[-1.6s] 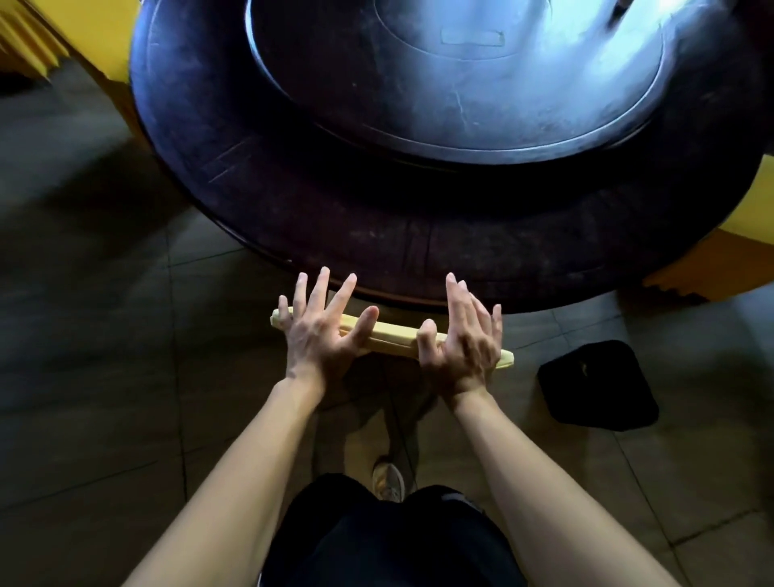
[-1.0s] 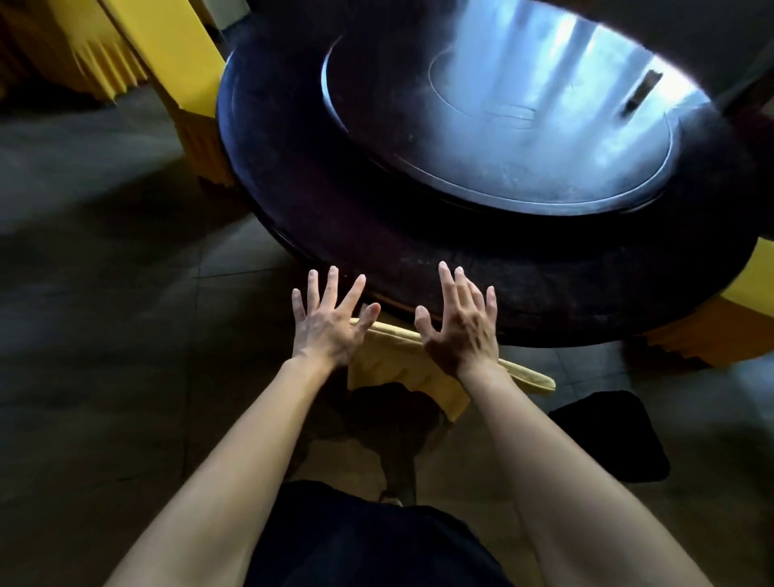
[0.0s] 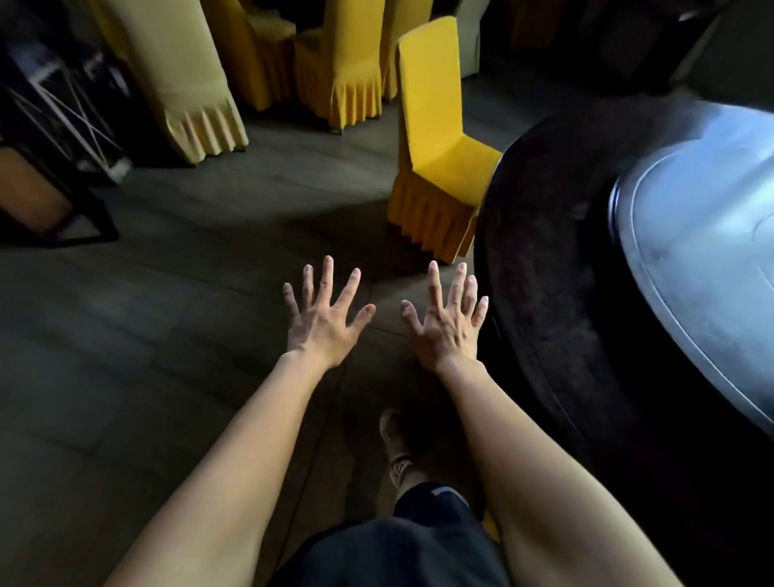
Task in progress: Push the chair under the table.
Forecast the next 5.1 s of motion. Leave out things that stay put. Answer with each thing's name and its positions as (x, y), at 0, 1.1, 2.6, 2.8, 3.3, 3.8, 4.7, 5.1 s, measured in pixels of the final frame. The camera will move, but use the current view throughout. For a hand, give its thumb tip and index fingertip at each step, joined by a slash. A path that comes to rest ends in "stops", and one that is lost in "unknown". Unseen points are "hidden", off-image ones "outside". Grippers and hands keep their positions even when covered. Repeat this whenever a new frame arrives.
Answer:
yellow covered chair: (441, 157) (441, 157) (441, 157) (441, 157) (441, 157) (441, 157) (446, 122) (453, 117)
left hand: (368, 305)/(353, 268) (297, 112)/(282, 97) (312, 3)/outside outside outside outside (437, 23)/(453, 40) (441, 27)/(451, 45)
right hand: (406, 301)/(438, 262) (333, 101)/(351, 76) (352, 5)/outside outside (387, 1)/outside (435, 13)/(454, 14) (434, 29)/(434, 50) (439, 33)/(440, 53)

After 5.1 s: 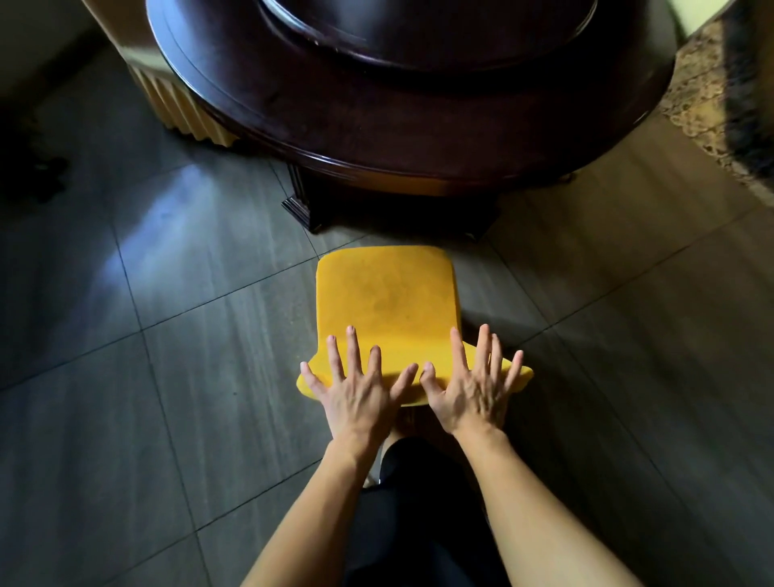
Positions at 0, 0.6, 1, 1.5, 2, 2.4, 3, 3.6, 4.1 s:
yellow covered chair: (393, 329) (385, 297) (385, 295) (399, 280) (400, 264) (405, 266) (340, 234) stops
left hand: (412, 366)/(377, 357) (413, 300)/(374, 294) (400, 336)/(375, 276) (410, 276)/(386, 208) (413, 176)/(390, 144) (414, 153)/(390, 138) (306, 144)/(273, 129) (37, 74)/(5, 69) outside
right hand: (429, 361)/(457, 329) (416, 288)/(438, 293) (412, 289)/(435, 282) (418, 240)/(440, 219) (427, 175)/(446, 161) (432, 154)/(448, 144) (325, 154)/(341, 135) (68, 81)/(84, 53) (12, 37)/(25, 13)

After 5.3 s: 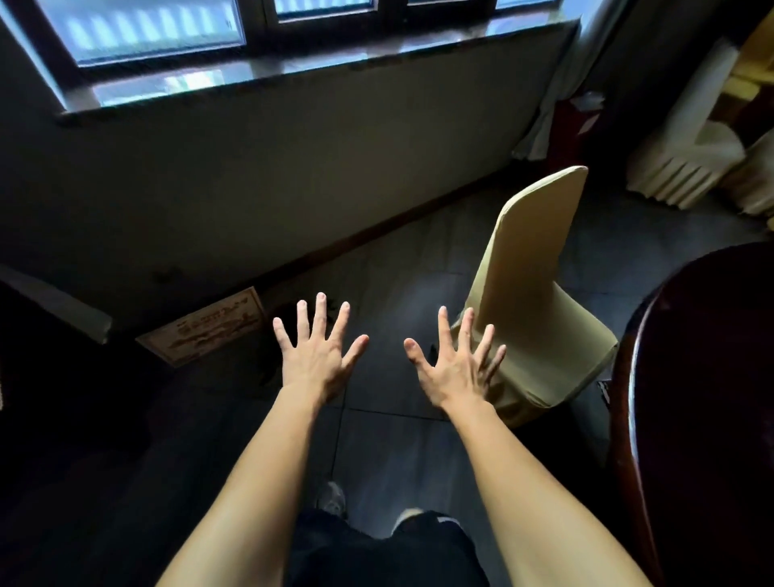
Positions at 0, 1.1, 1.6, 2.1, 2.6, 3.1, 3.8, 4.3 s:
beige covered chair: (535, 309) (535, 309) (535, 309) (535, 309) (539, 266) (545, 256) (555, 247) (578, 260)
left hand: (362, 336)/(342, 301) (443, 161)/(436, 146) (478, 133)/(481, 126) (536, 146)/(551, 146) (568, 172)/(587, 184) (567, 181)/(587, 200) (569, 187)/(588, 204) (590, 213)/(608, 229)
right hand: (412, 339)/(445, 307) (477, 185)/(508, 178) (507, 172)/(537, 168) (522, 170)/(545, 182) (541, 185)/(551, 197) (553, 191)/(561, 212) (555, 194)/(563, 216) (580, 219)/(589, 243)

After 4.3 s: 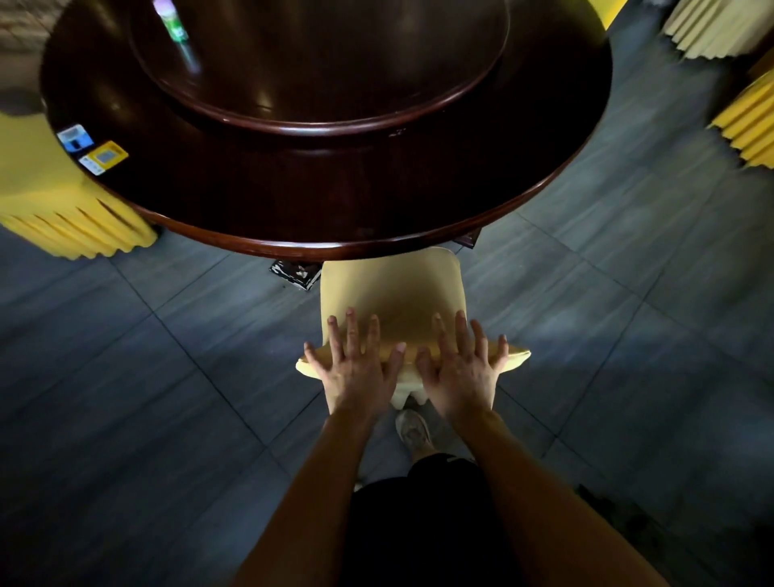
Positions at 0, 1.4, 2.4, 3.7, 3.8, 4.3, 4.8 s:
beige covered chair: (403, 329) (412, 293) (111, 186) stops
left hand: (399, 345)/(371, 318) (397, 226)/(371, 219) outside outside outside outside outside
right hand: (423, 348)/(439, 315) (402, 224)/(417, 203) (9, 260)/(28, 218) outside outside outside outside

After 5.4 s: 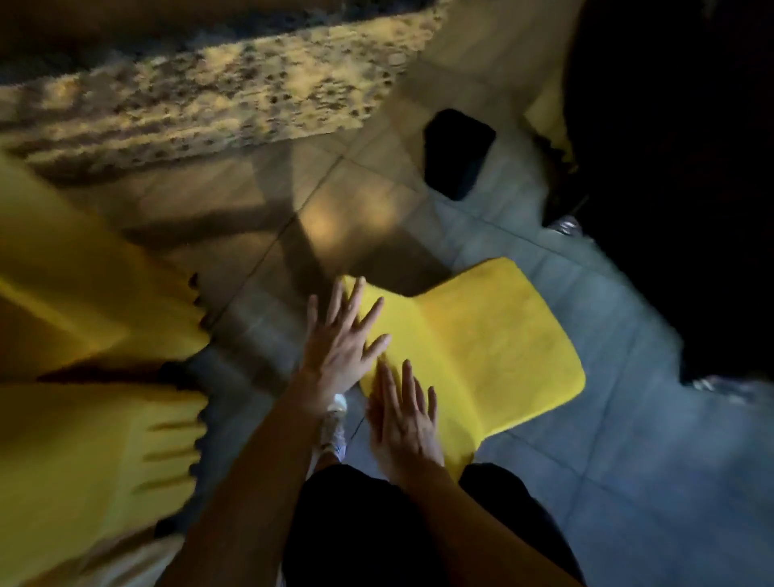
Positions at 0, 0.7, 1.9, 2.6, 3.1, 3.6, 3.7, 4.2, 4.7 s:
yellow covered chair: (453, 363) (456, 358) (467, 353) (495, 340) (532, 323) (549, 317) (555, 315) (581, 303) (601, 302)
left hand: (388, 339)/(379, 304) (400, 354)/(394, 339) (414, 351)/(422, 323) (483, 322)/(478, 302) (547, 302)/(531, 284) (585, 284)/(557, 275) (595, 278)/(564, 270) (658, 230)/(626, 223) (698, 203)/(665, 197)
right hand: (373, 399)/(386, 362) (403, 383)/(442, 384) (409, 376)/(452, 390) (476, 349)/(522, 360) (546, 328)/(590, 336) (586, 311)/(629, 317) (596, 305)/(639, 311) (662, 255)/(702, 262) (702, 227)/(741, 236)

